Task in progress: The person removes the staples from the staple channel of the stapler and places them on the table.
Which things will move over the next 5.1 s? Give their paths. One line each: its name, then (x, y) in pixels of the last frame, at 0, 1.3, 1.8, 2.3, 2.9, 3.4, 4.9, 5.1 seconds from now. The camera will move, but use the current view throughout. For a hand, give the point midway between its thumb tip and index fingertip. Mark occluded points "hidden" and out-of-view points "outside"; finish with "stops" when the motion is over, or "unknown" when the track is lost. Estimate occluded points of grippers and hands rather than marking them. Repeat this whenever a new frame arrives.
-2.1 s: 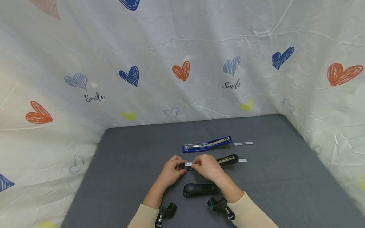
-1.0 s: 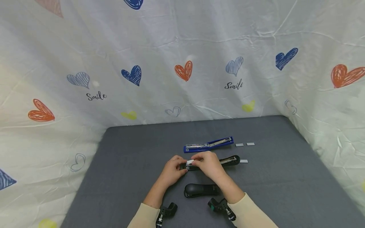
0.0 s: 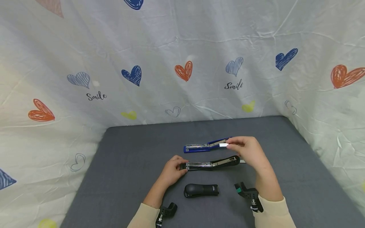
silver staple strip: (224, 145) (256, 161) stops
black stapler: (201, 190) (201, 190) (201, 190) (201, 190) (201, 190) (188, 191) (204, 189) (205, 190)
left hand: (187, 166) (187, 166) (187, 166) (187, 166) (187, 166) (186, 166) (190, 194) (190, 194)
right hand: (226, 145) (258, 160) (258, 160) (247, 148) (206, 158) (185, 194) (202, 181) (211, 181)

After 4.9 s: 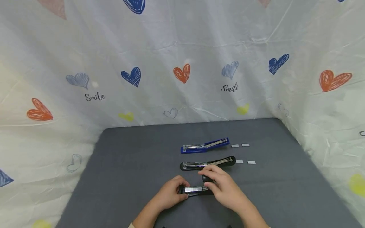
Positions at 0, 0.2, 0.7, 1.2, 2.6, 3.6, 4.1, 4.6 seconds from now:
black stapler: (201, 189) (202, 189) (211, 188) (212, 189) (223, 184) (212, 188) stops
silver staple strip: (195, 189) (195, 189) (195, 189) (195, 189) (193, 189) (240, 170) (245, 183) (245, 185)
right hand: (199, 179) (208, 179) (231, 179) (232, 178) (197, 188) (243, 170) (244, 182) (244, 178)

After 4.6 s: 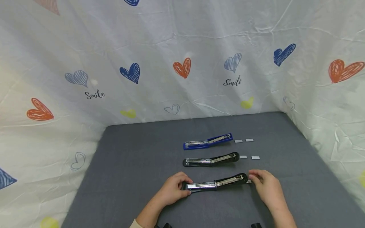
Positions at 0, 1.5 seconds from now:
black stapler: (215, 184) (223, 182)
right hand: (248, 174) (190, 187)

